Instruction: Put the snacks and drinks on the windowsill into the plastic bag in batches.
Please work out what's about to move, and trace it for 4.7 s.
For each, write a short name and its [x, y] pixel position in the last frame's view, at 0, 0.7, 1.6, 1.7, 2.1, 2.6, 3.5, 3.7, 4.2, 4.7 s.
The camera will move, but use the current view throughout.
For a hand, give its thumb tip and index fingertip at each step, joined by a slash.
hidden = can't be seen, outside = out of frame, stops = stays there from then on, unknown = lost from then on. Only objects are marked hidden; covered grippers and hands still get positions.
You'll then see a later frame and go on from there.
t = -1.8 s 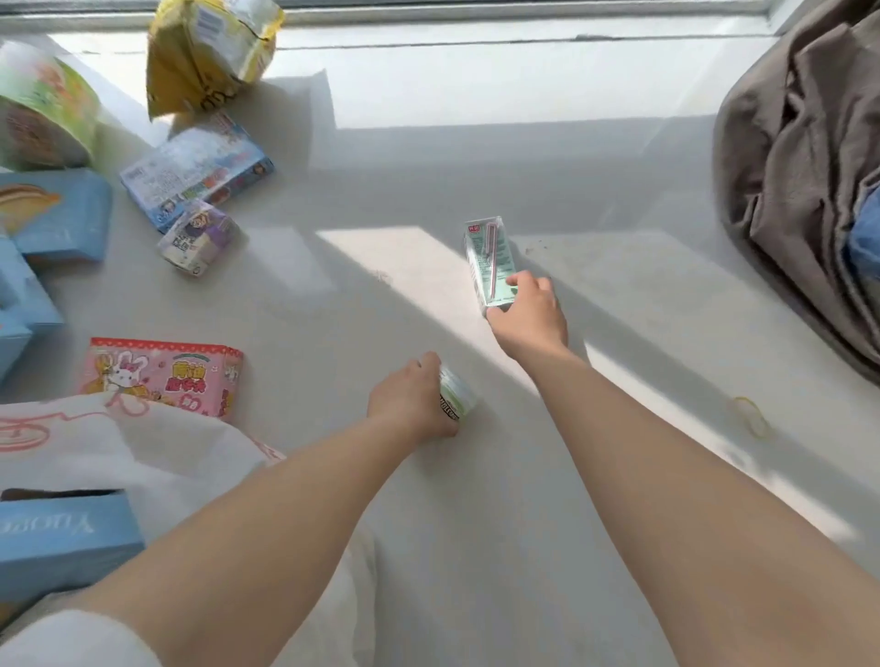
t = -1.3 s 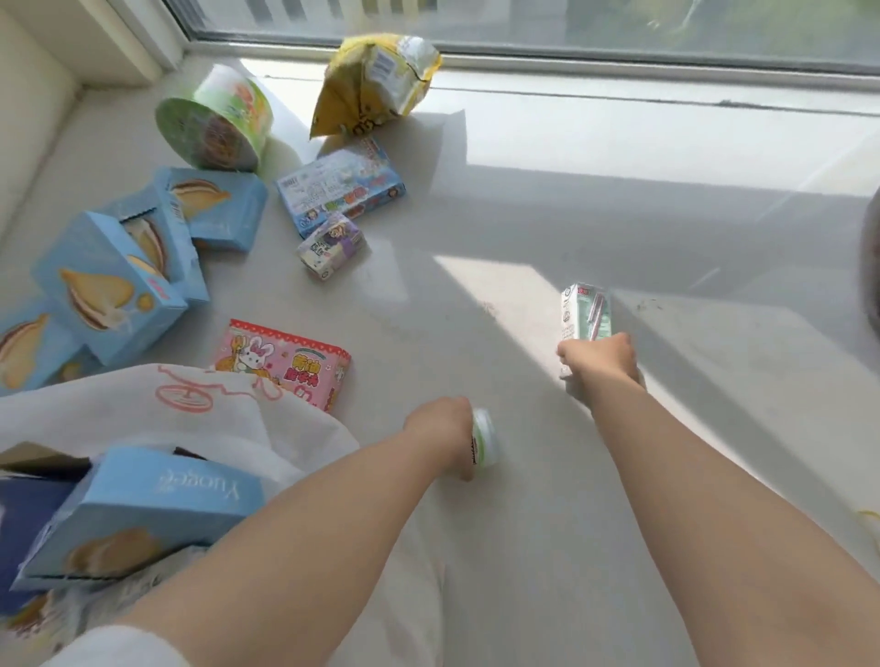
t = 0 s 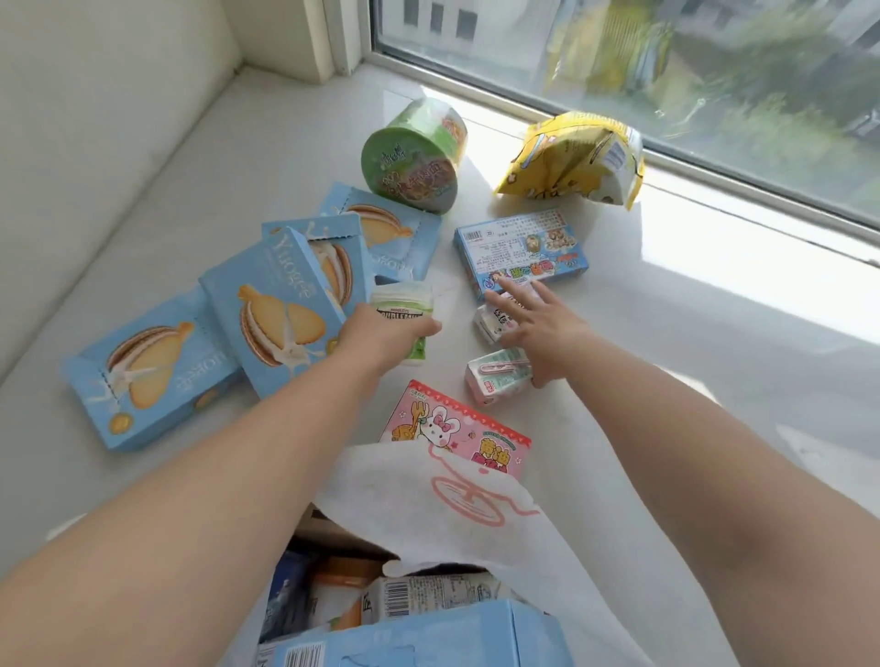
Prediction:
white and green gum bottle: [404, 315] [410, 323] outside outside outside outside hidden hidden hidden hidden
white and green milk carton with straw: [499, 375] [487, 372] outside outside outside outside outside outside outside outside
small purple and white drink carton: [496, 320] [519, 334] outside outside outside outside outside outside outside outside
white plastic bag with red print: [433, 564] [433, 564] [433, 564] [433, 564] [433, 564] [433, 564] [435, 601] [428, 611] [439, 628] [431, 617]
left hand: [448, 319]/[408, 314] [454, 325]/[417, 320] outside/[380, 597] outside outside outside outside outside outside [156, 366]/[171, 342]
right hand: [531, 379]/[491, 341] [496, 401]/[493, 352] outside outside outside outside outside outside outside [270, 383]/[306, 349]

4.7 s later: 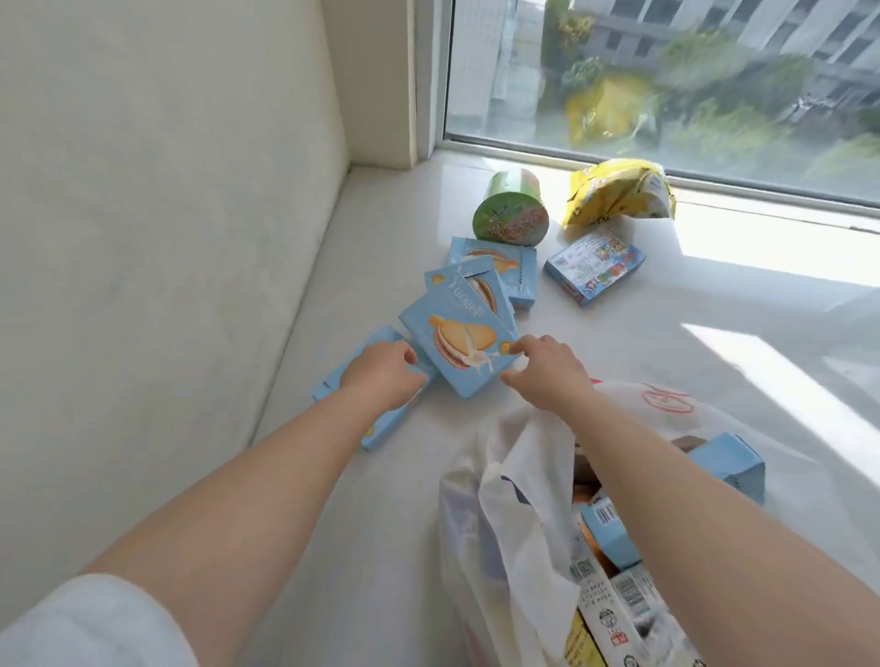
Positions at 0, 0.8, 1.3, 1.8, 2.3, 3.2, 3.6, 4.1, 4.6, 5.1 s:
light blue Yuogee biscuit box: [371, 389] [387, 412] [398, 347] [706, 476] [670, 546] [746, 533] [746, 533] [620, 537] [579, 480] [579, 480]
light blue Yuogee biscuit box: [461, 336] [467, 346] [592, 279] [861, 551] outside [620, 528] [556, 532] [523, 563] [531, 595] [531, 595]
white plastic bag with red print: [619, 536] [619, 536] [619, 536] [619, 536] [619, 536] [625, 562] [625, 555] [639, 574] [607, 574] [707, 578]
left hand: [420, 371]/[413, 358] [393, 404]/[371, 401] [397, 328]/[375, 332] [698, 448]/[655, 427] [661, 523]/[613, 481] [456, 444]/[480, 433] [413, 411]/[430, 419] [494, 427]/[511, 448] [560, 476]/[527, 459] [768, 407]/[814, 439]
right hand: [504, 366]/[509, 345] [458, 343]/[496, 321] [589, 274]/[616, 278] [878, 549]/outside outside [626, 535]/[703, 490] [570, 550]/[651, 482] [518, 550]/[567, 479] [870, 629]/outside outside

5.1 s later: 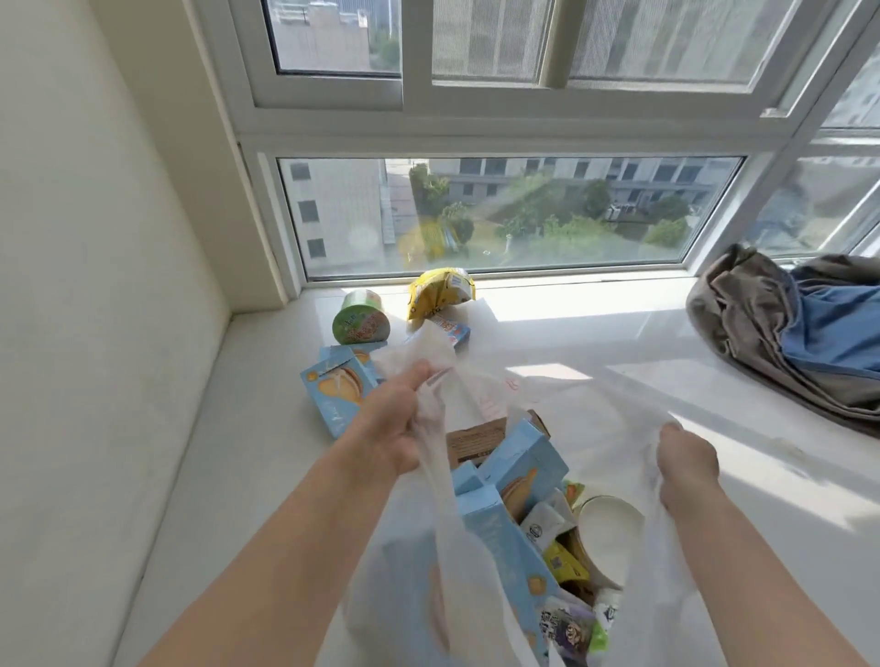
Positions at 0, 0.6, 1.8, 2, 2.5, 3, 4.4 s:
light blue Yuogee biscuit box: [340, 391] [340, 391] [343, 390] [344, 393] [370, 377] [383, 372] [562, 408]
light blue Yuogee biscuit box: [357, 356] [357, 356] [357, 356] [357, 356] [331, 366] [345, 371] [452, 382]
white plastic bag with red print: [529, 529] [477, 523] [448, 583] stops
left hand: [432, 369]/[454, 377] [297, 446]/[306, 468] [325, 395]/[303, 401] [321, 389]/[319, 404] [321, 367]/[335, 383] [331, 354]/[324, 379] [436, 380]/[414, 389]
right hand: [674, 429]/[655, 444] [626, 404]/[625, 424] [381, 380]/[385, 378] [365, 377]/[372, 389] [382, 360]/[394, 376] [393, 359]/[412, 373] [571, 421]/[594, 417]

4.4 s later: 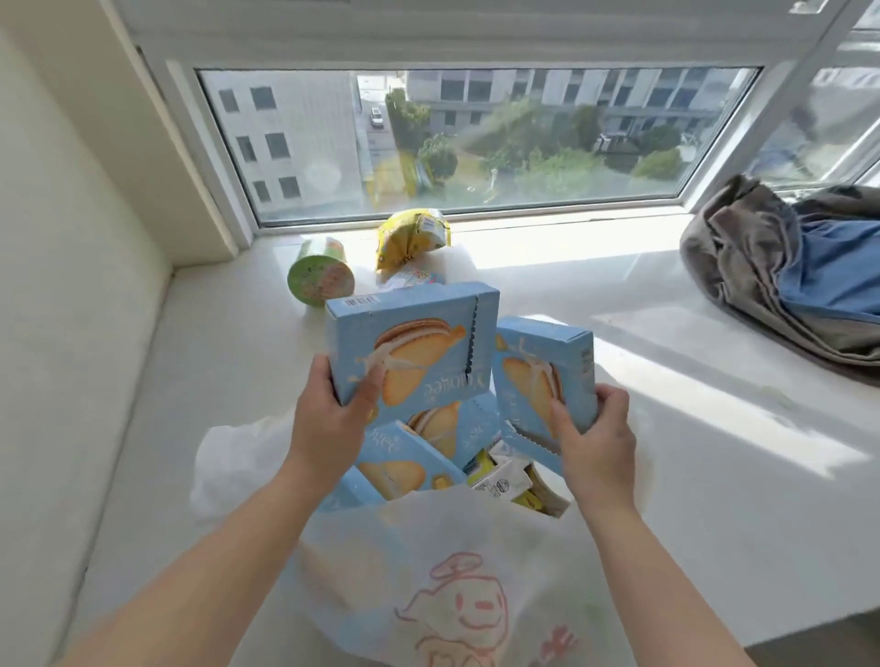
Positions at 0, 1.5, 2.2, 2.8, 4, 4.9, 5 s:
light blue Yuogee biscuit box: [543, 385] [555, 403] [555, 403] [544, 418] hidden hidden hidden
light blue Yuogee biscuit box: [414, 352] [475, 440] [516, 467] [531, 481] hidden hidden hidden
pink bunny snack box: hidden hidden hidden hidden [413, 379] [396, 348] [386, 344]
white plastic bag with red print: [447, 529] [432, 497] [443, 510] stops
left hand: [387, 358]/[364, 367] [434, 463]/[444, 422] [534, 420]/[531, 414] [527, 435]/[546, 432] [395, 378]/[389, 395] [398, 380]/[399, 329] [391, 379]/[385, 328]
right hand: [553, 396]/[581, 390] [614, 400]/[626, 439] [592, 429]/[623, 451] [563, 416]/[586, 433] [454, 377]/[455, 376] [423, 314]/[434, 314] [422, 311]/[432, 311]

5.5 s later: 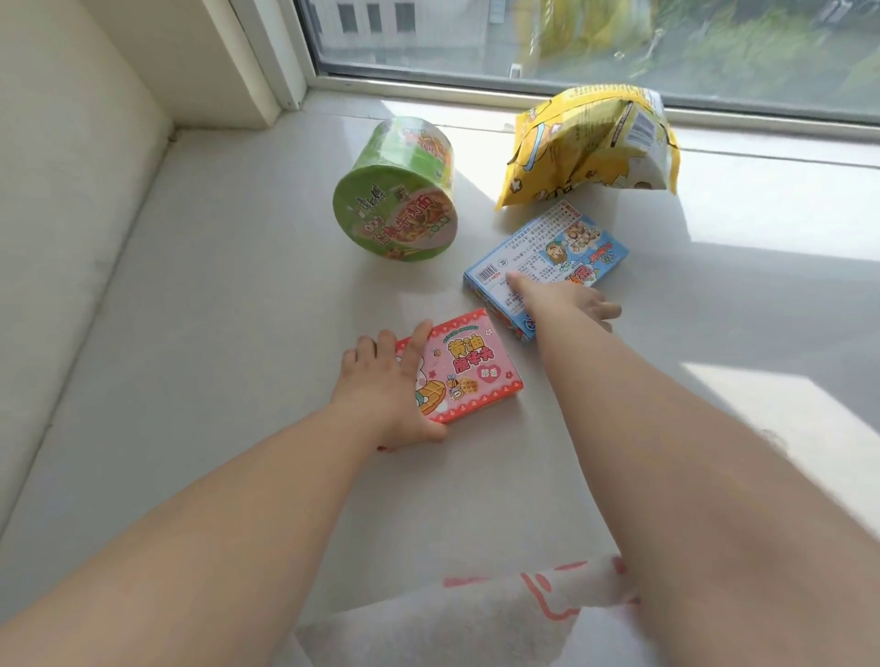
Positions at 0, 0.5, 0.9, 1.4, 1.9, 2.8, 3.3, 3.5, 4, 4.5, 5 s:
pink bunny snack box: [451, 370] [453, 365] [489, 412] hidden hidden hidden hidden hidden hidden hidden hidden
blue cartoon snack box: [546, 265] [577, 279] outside hidden hidden hidden hidden hidden hidden outside outside
white plastic bag with red print: [481, 626] [481, 626] [481, 626] [481, 626] [481, 626] [481, 626] [514, 584] [548, 586] [539, 571] [542, 558] [526, 564]
left hand: [450, 420]/[424, 312] [449, 415]/[422, 309] [488, 446]/[403, 293] unknown
right hand: [514, 268]/[581, 307] [537, 289]/[562, 296] outside unknown

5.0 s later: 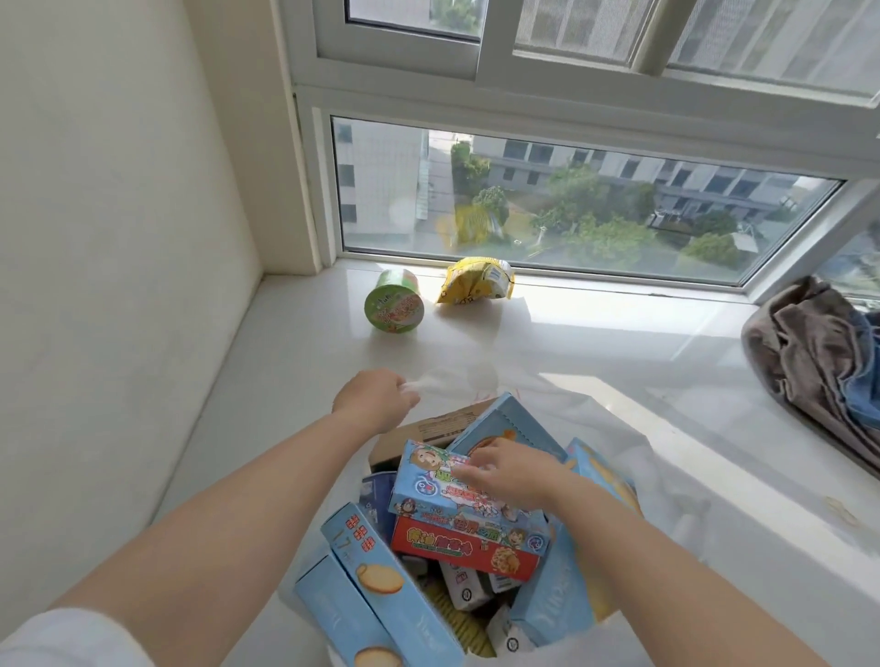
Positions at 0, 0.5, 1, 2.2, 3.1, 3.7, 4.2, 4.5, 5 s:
blue cartoon snack box: [467, 498] [450, 492] stops
green instant noodle cup: [395, 301] [395, 301] [402, 293] [386, 328] [488, 401] [539, 479] [522, 499] stops
yellow snack bag: [476, 281] [476, 281] [476, 281] [481, 320] [618, 372] [557, 367] [470, 399] [469, 399] [437, 391]
white plastic bag with red print: [481, 536] [455, 542] [455, 542] [455, 542] [455, 542] [455, 542] [455, 542] [487, 542] [498, 529]
left hand: [413, 387]/[402, 401] [421, 322]/[411, 310] [418, 298]/[401, 280] [405, 309]/[356, 306] [528, 432]/[465, 346] [563, 507]/[542, 453] [372, 469]/[375, 446] [344, 505]/[309, 491] [286, 362]/[310, 358]
right hand: [448, 468]/[462, 469] [491, 328]/[491, 332] [479, 303]/[481, 289] [496, 323]/[498, 299] [617, 388]/[639, 349] [578, 398]/[602, 333] [516, 408]/[484, 383] [517, 410]/[482, 385] [484, 423]/[443, 392]

